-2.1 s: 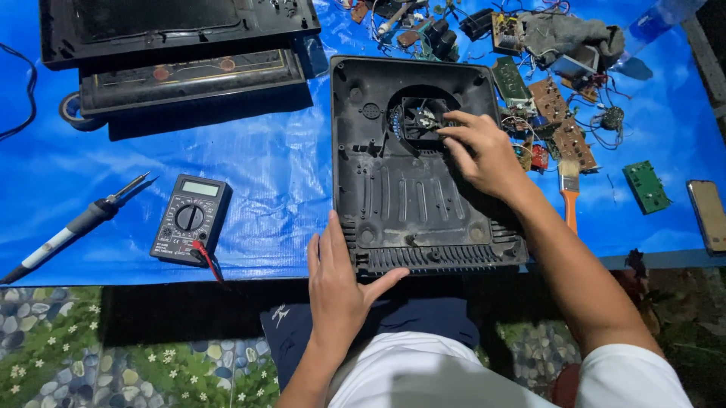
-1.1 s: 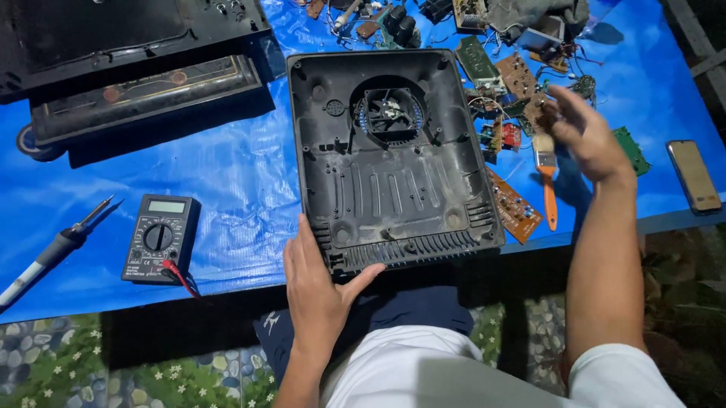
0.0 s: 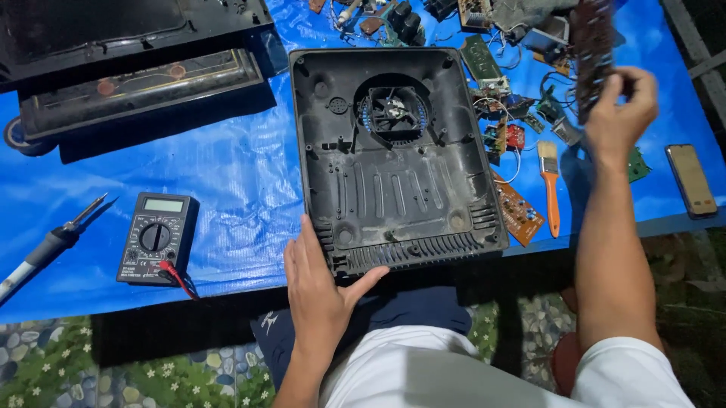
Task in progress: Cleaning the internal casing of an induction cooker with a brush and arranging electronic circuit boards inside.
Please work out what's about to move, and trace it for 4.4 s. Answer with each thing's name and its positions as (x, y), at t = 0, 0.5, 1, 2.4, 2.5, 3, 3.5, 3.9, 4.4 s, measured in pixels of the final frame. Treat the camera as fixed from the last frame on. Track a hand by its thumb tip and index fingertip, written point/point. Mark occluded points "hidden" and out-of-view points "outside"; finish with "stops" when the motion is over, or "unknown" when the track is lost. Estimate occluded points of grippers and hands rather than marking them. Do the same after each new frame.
long brown circuit board: (593, 54) (416, 163) (395, 175) (399, 171) (399, 173) (399, 174) stops
right hand: (615, 81)/(617, 73) (451, 148)/(439, 142) (439, 182)/(429, 153) (445, 183)/(446, 157) (446, 183)/(446, 157) (448, 189)/(447, 159) (520, 149)/(533, 121) (526, 115)/(523, 91) (511, 114)/(512, 97)

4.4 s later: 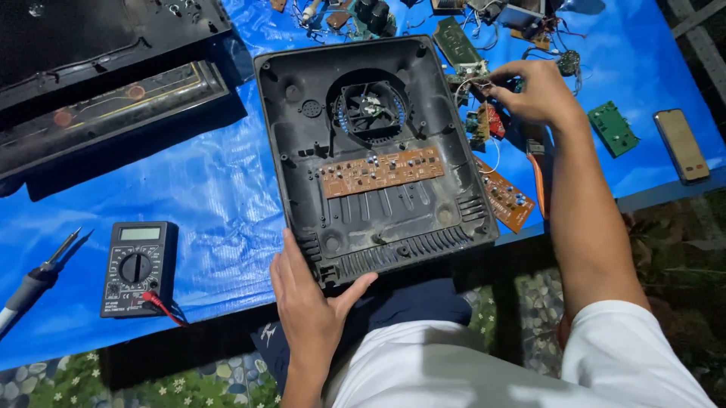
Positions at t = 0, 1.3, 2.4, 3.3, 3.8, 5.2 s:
shorter orange-brown circuit board: (505, 197) (501, 196) (533, 235) (369, 218) (380, 216) (430, 171)
right hand: (494, 91)/(494, 73) (498, 208)/(511, 170) (560, 249)/(531, 206) (392, 217)/(371, 192) (414, 216)/(394, 178) (451, 197)/(452, 178)

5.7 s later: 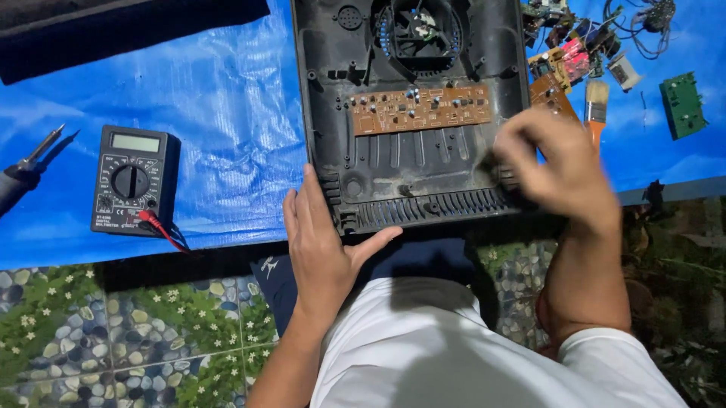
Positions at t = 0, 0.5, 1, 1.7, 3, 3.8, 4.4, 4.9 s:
long brown circuit board: (421, 110) (421, 110) (420, 114) (609, 30) (617, 48) stops
shorter orange-brown circuit board: (551, 100) (551, 100) (551, 100) (551, 100) (564, 151) (588, 136) (611, 111) (454, 109)
right hand: (501, 145)/(499, 145) (591, 106)/(599, 89) (474, 134)/(479, 91) (608, 62)/(636, 33) (551, 187)/(577, 148) (624, 161)/(623, 140) (664, 121)/(664, 107) (504, 130)/(495, 114)

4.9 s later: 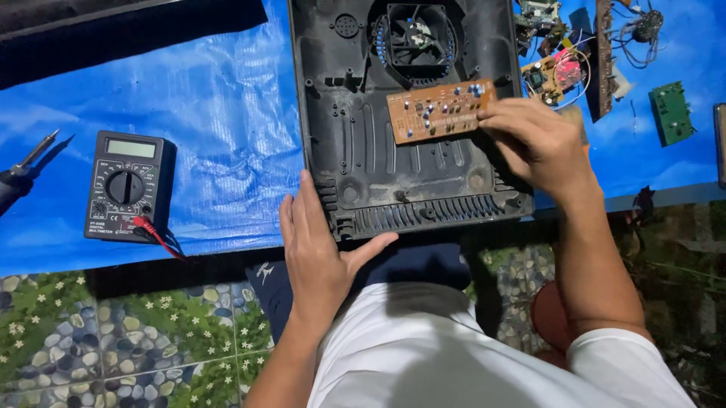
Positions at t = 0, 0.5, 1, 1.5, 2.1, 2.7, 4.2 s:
long brown circuit board: (604, 57) (604, 57) (604, 57) (604, 57) (604, 57) (604, 57) (428, 122)
shorter orange-brown circuit board: (442, 111) (435, 118) (437, 118) (433, 123) (446, 120) (635, 126) (641, 135)
right hand: (495, 137)/(486, 121) (473, 144)/(467, 110) (483, 144)/(471, 98) (474, 141)/(461, 110) (479, 151)/(476, 118) (623, 157)/(644, 146) (472, 146)/(466, 114)

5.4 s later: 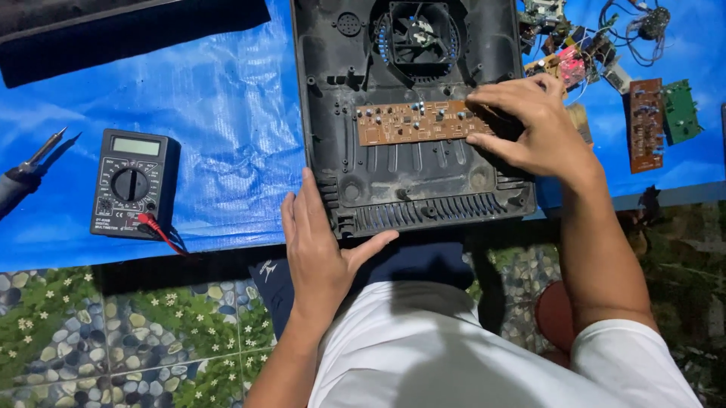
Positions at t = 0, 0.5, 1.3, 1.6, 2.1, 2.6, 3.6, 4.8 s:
small yellow circuit board: (542, 69) (542, 69) (542, 69) (542, 69) (559, 88) (533, 94) stops
small red circuit board: (571, 67) (571, 67) (571, 67) (571, 67) (571, 67) (577, 78) (597, 111) (524, 176)
left hand: (396, 233)/(308, 175) (397, 232)/(308, 175) (396, 234)/(312, 176) (384, 233)/(301, 168) (384, 232)/(301, 171) (384, 232)/(303, 171) (384, 234)/(300, 174) (376, 241)/(325, 200)
right hand: (472, 143)/(471, 100) (470, 141)/(472, 107) (511, 139)/(518, 109) (538, 110)/(538, 87) (554, 108)/(576, 88) (586, 94)/(600, 77) (581, 128)/(601, 116) (521, 208)/(550, 193)

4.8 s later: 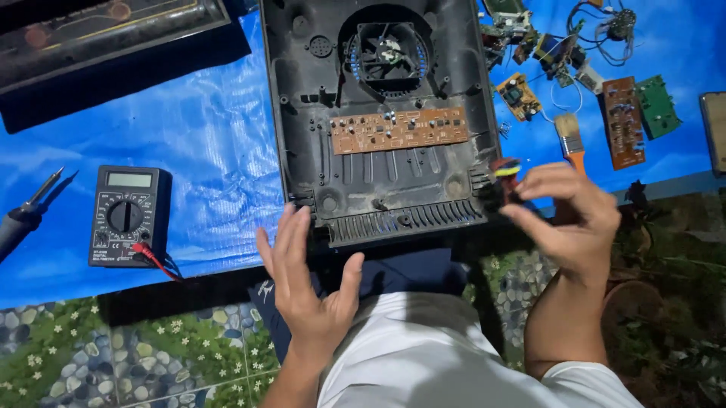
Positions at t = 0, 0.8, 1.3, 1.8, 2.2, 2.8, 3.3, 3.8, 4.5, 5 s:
small red circuit board: (506, 179) (551, 140) stops
board with blue and yellow transformer: (554, 53) (554, 53) (555, 45) (636, 39) (587, 63) (446, 153) (432, 143) (433, 139) (437, 148) (436, 148)
left hand: (360, 253)/(307, 218) (305, 218)/(282, 187) (300, 216)/(283, 187) (300, 222)/(282, 195) (301, 226)/(283, 199) (299, 231)/(284, 200) stops
right hand: (504, 211)/(529, 195) (582, 97)/(597, 74) (543, 71)/(557, 38) (667, 54)/(624, 63) (583, 106)/(581, 79) (439, 186)/(446, 161) (445, 179)/(434, 154) (442, 178)/(436, 152) (449, 194)/(441, 160) (452, 196)/(439, 160)

